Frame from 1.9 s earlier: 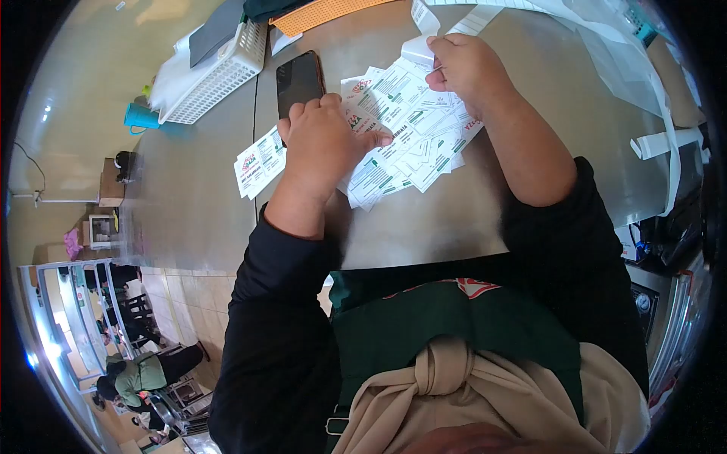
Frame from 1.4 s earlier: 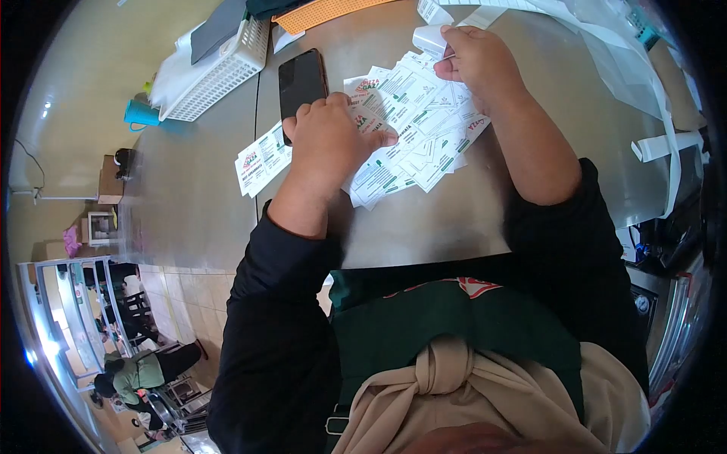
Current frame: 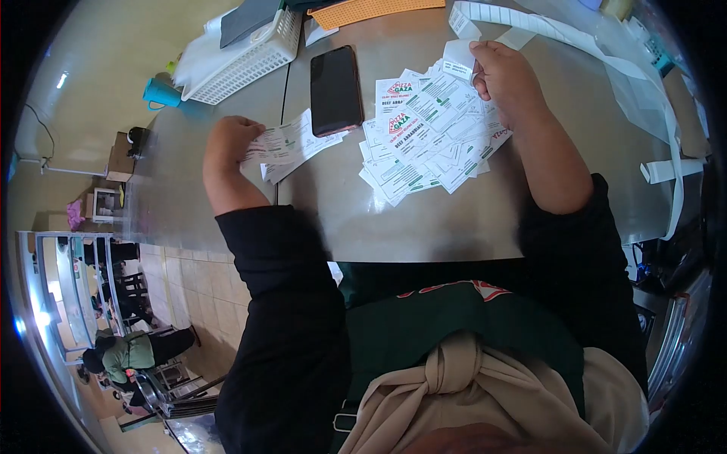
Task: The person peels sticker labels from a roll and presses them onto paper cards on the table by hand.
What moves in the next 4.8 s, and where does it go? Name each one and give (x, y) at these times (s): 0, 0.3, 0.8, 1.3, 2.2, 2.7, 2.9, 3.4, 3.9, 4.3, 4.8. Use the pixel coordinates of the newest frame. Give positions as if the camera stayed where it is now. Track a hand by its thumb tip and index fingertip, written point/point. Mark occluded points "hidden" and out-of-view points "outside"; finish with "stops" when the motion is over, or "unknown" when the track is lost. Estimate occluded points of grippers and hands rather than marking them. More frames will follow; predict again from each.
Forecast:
printed paper card: (426, 112) (426, 112) (426, 112) (426, 112) (426, 112) (426, 112) (426, 112) (424, 107) (419, 105) (327, 95) (258, 149)
small white sticker label: (457, 70) (449, 77) (446, 86) (451, 88) (433, 110) (435, 115) (438, 115) hidden hidden hidden hidden
left hand: (259, 126)/(257, 129) (248, 122)/(240, 123) (435, 101)/(433, 79) (442, 97)/(438, 85) (428, 109)/(415, 118) (430, 115)/(416, 120) (435, 115)/(418, 122) (429, 121)/(403, 111) (415, 127)/(389, 114) (295, 94)/(294, 99) (234, 147)/(236, 152)
right hand: (472, 44)/(470, 65) (464, 48)/(464, 72) (455, 55)/(450, 71) (453, 56)/(445, 73) (489, 36)/(474, 44) (490, 37)/(473, 44) (488, 38)/(471, 46) (484, 38)/(470, 45) (488, 38)/(473, 44) (479, 40)/(466, 46) (474, 43)/(463, 51)

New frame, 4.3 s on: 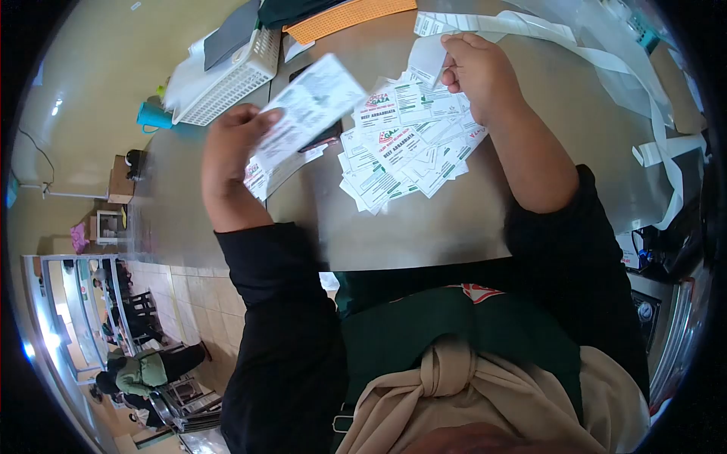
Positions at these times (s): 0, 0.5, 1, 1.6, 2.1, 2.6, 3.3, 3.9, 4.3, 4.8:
long white sticker backing strip: (427, 54) (426, 57) (419, 63) (422, 69) (423, 62) (487, 18) (416, 64) (407, 74) stops
printed paper card: (306, 110) (247, 167) (279, 158) stops
small white sticker label: hidden hidden hidden (422, 97) (429, 98) (409, 81) (376, 81) (380, 114) (403, 129) (406, 141)
left hand: (272, 113)/(271, 119) (223, 167)/(225, 172) (240, 157)/(222, 149) (408, 103)/(405, 78) (416, 99)/(413, 90) (401, 90)/(399, 93) (365, 85)/(364, 88) (368, 109)/(368, 117) (386, 131)/(386, 130) (398, 136)/(391, 130)
right hand: (445, 40)/(435, 47) (440, 43)/(432, 52) (431, 47)/(426, 61) (429, 53)/(421, 66) (431, 58)/(430, 73) (515, 13)/(501, 16) (424, 68)/(429, 70) (418, 78)/(417, 82) (417, 81)/(413, 86) (413, 83)/(408, 84)

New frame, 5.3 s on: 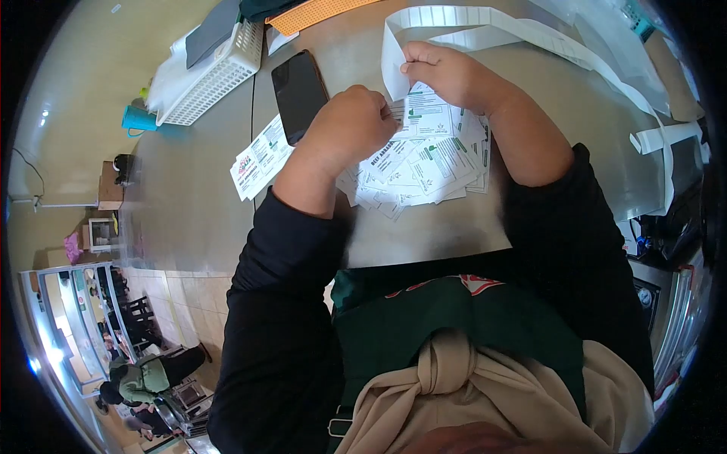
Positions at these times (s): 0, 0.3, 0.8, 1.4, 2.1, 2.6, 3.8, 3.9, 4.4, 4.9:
long white sticker backing strip: (393, 62) (395, 61) (397, 42) (424, 25) (421, 26) (405, 41) (395, 27) (396, 27) (421, 28) (413, 37)
printed paper card: (406, 116) (406, 116) (400, 114) (293, 81) (268, 151) (264, 156) stops
small white sticker label: hidden hidden hidden hidden hidden hidden (407, 65) (408, 66) (399, 87) (424, 127)
left hand: (395, 125)/(379, 122) (396, 127)/(366, 102) (372, 142)/(363, 80) (258, 93)/(260, 96) (251, 147)/(249, 152) (380, 86)/(370, 63) (394, 71)/(393, 56) (394, 70)/(393, 58) (385, 89)/(385, 91) (417, 126)/(407, 124)
right hand: (403, 70)/(399, 71) (406, 67)/(401, 72) (409, 44)/(406, 50) (441, 16)/(431, 21) (433, 17)/(424, 22) (416, 34)/(409, 45) (407, 45)/(401, 55) (407, 48)/(403, 58) (421, 35)/(421, 55) (415, 48)/(415, 67)

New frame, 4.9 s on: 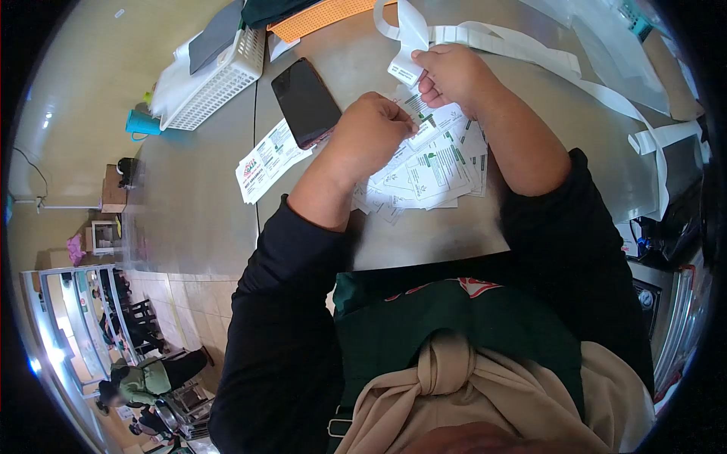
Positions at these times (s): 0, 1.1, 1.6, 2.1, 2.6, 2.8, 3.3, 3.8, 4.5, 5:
long white sticker backing strip: (410, 43) (411, 41) (426, 29) (439, 17) (432, 20) (432, 18) (431, 20) (434, 18) (412, 24) (404, 30)
black smartphone: (306, 103) (306, 103) (306, 103) (306, 103) (306, 103) (306, 103) (310, 103) (272, 110) (278, 130) (278, 130)
printed paper card: (412, 133) (412, 133) (407, 123) (282, 99) (252, 160) (266, 160) (264, 164) stops
small white sticker label: (401, 74) (400, 76) (410, 52) (420, 41) (415, 50) (415, 50) (414, 52) (414, 52) (403, 69) (406, 78)
left hand: (415, 131)/(405, 129) (415, 142)/(385, 128) (388, 156)/(361, 123) (248, 102)/(247, 104) (225, 163)/(226, 165) (247, 156)/(246, 157) (320, 81)/(268, 85) (285, 83)/(271, 99) (378, 77)/(368, 53) (397, 89)/(389, 76)
right hand: (412, 55)/(413, 73) (409, 56)/(412, 77) (428, 31)/(425, 53) (435, 22)/(431, 46) (426, 29)/(424, 52) (426, 29)/(424, 53) (424, 30)/(421, 53) (427, 30)/(425, 54) (407, 36)/(403, 50) (400, 49)/(403, 63)

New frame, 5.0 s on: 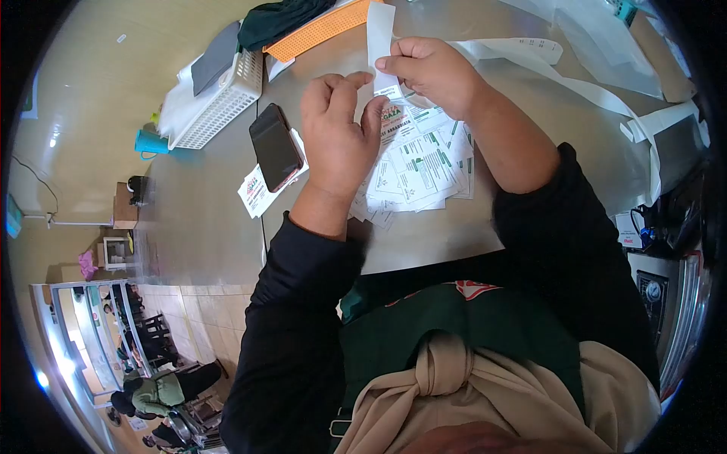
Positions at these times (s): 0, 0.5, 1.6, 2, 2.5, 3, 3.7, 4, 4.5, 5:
long white sticker backing strip: (382, 45) (403, 42) (402, 59) (399, 59) (398, 59) (397, 59) (401, 50) stops
printed paper card: (412, 118) (412, 118) (412, 118) (412, 118) (412, 118) (412, 118) (405, 130) (376, 119) (222, 197) (259, 185)
small white sticker label: (387, 91) (384, 93) (400, 131) (406, 138) (406, 139) (411, 142) hidden hidden hidden hidden
left hand: (379, 103)/(370, 91) (371, 106)/(368, 102) (399, 138)/(396, 141) (401, 138)/(394, 140) (401, 139)/(395, 141) (412, 138)/(392, 141) (390, 161)/(359, 130) (349, 123)/(336, 117) (201, 205)/(203, 207) (249, 180)/(248, 180)
right hand: (379, 65)/(384, 77) (406, 39)/(408, 58) (404, 57)/(398, 75) (402, 59)/(397, 77) (399, 60)/(397, 79) (397, 61)/(397, 80) (413, 37)/(407, 54) (419, 29)/(412, 49) (404, 40)/(405, 59) (407, 40)/(404, 62)

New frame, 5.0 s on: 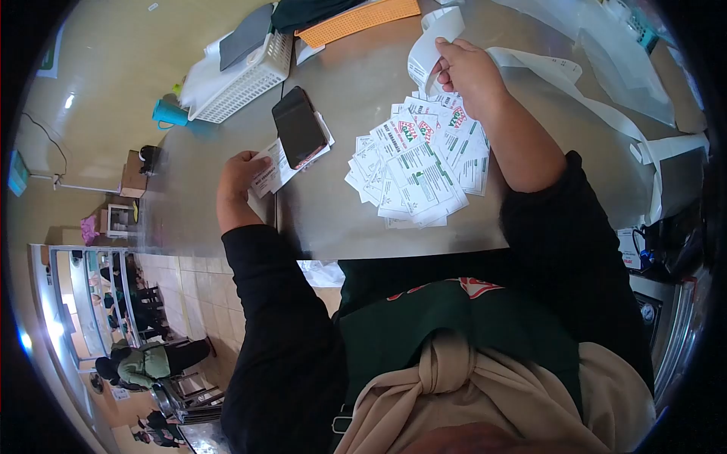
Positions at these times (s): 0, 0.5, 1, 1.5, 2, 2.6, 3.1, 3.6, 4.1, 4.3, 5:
long white sticker backing strip: (429, 47) (406, 55) (409, 57) (409, 77) (423, 61) (411, 76) (408, 76) (407, 75) (406, 75) (413, 66) (433, 45)
printed paper card: (413, 166) (413, 166) (413, 166) (413, 166) (418, 165) (409, 139) (413, 138) (413, 138) (413, 138) (410, 136) (244, 124)
small white sticker label: (417, 73) (408, 101) (411, 95) (395, 160) (407, 156) (383, 138) (410, 148) (413, 150) (413, 151) hidden hidden
left hand: (267, 157)/(266, 157) (393, 105)/(385, 84) (396, 102)/(391, 93) (382, 153)/(390, 149) (389, 149)/(398, 146) (371, 134)/(364, 132) (407, 148)/(399, 147) (412, 148)/(398, 148) (404, 151)/(373, 135) (383, 146)/(366, 104) (215, 147)/(215, 144)
right hand: (438, 40)/(433, 61) (412, 58)/(410, 76) (414, 55)/(413, 72) (410, 70)/(408, 86) (439, 38)/(434, 52) (414, 70)/(415, 88) (406, 75)/(408, 96) (405, 77)/(409, 97) (404, 78)/(407, 97) (415, 61)/(417, 83) (452, 31)/(444, 49)

